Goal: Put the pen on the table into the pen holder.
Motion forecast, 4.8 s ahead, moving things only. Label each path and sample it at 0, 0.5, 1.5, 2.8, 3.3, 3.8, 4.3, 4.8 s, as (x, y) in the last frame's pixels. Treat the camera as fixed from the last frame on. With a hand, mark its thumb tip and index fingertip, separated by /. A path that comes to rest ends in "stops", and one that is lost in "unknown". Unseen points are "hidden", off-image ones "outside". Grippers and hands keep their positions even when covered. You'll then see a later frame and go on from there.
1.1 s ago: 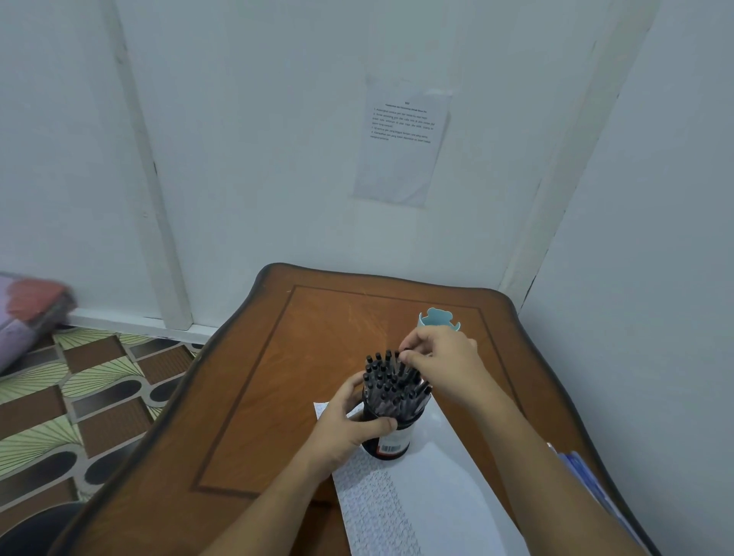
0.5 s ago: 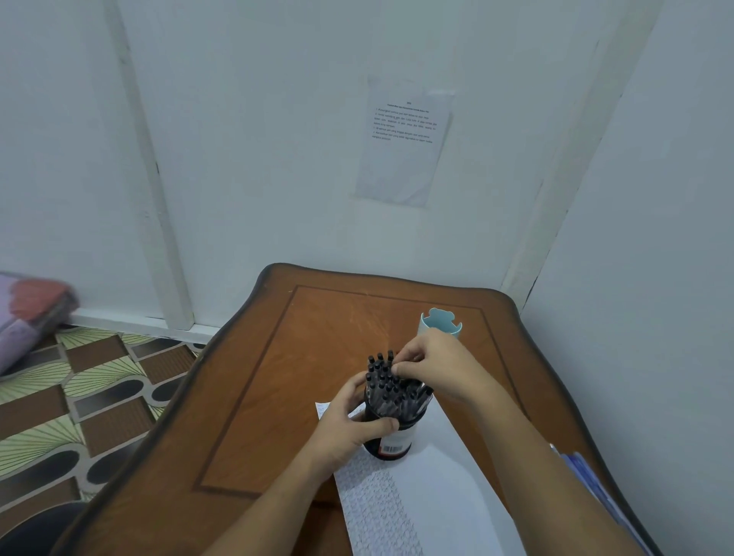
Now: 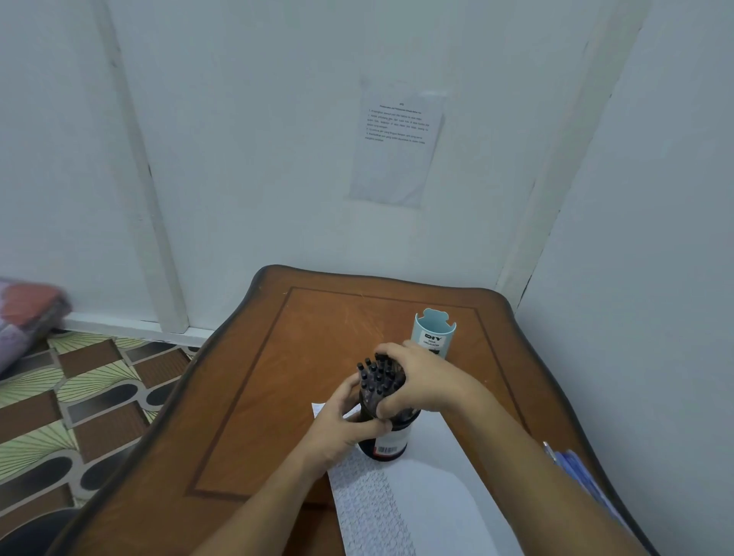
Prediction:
black pen holder filled with black pens: (385, 429) (387, 429) (407, 431) (356, 382) (356, 382) (356, 385) (357, 393) (357, 397)
light blue pen holder: (432, 337) (432, 337) (432, 337) (432, 337) (430, 338) (440, 408) (441, 502) outside
left hand: (389, 431)/(379, 377) (386, 431)/(380, 383) (421, 436)/(403, 380) (372, 388)/(345, 345) (372, 387)/(348, 345) (373, 386)/(347, 344) (377, 409)/(346, 366) (435, 489)/(426, 443)
right hand: (378, 410)/(373, 348) (362, 379)/(380, 357) (414, 442)/(422, 380) (412, 434)/(419, 395) (415, 336)/(454, 318) (420, 403)/(446, 367) (409, 470)/(433, 421) (467, 497)/(481, 435)

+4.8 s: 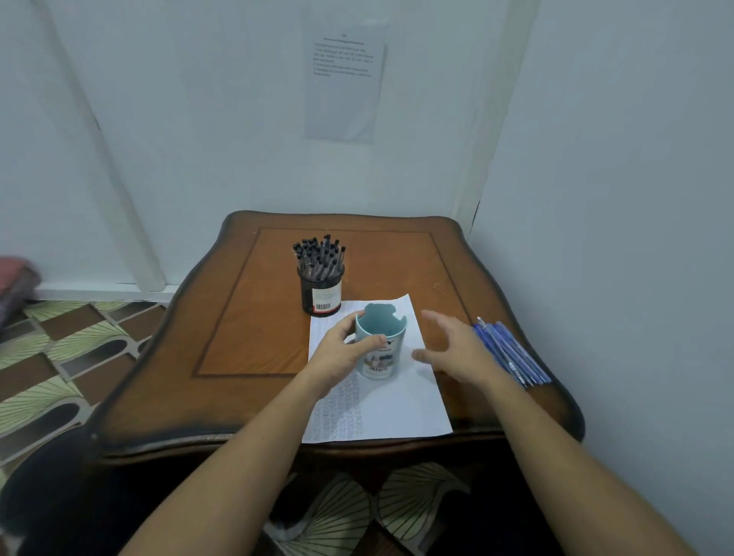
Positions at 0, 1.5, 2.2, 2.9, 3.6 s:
light blue pen holder: (380, 342) (391, 343) (392, 349) stops
bunch of blue pens: (512, 353) (475, 308) (403, 282) (397, 319) (396, 319)
left hand: (385, 338)/(378, 312) (394, 338)/(388, 312) stops
right hand: (412, 347)/(423, 308) (458, 307)/(463, 301) (386, 290)/(393, 267) (384, 330)/(383, 305) (388, 370)/(392, 314)

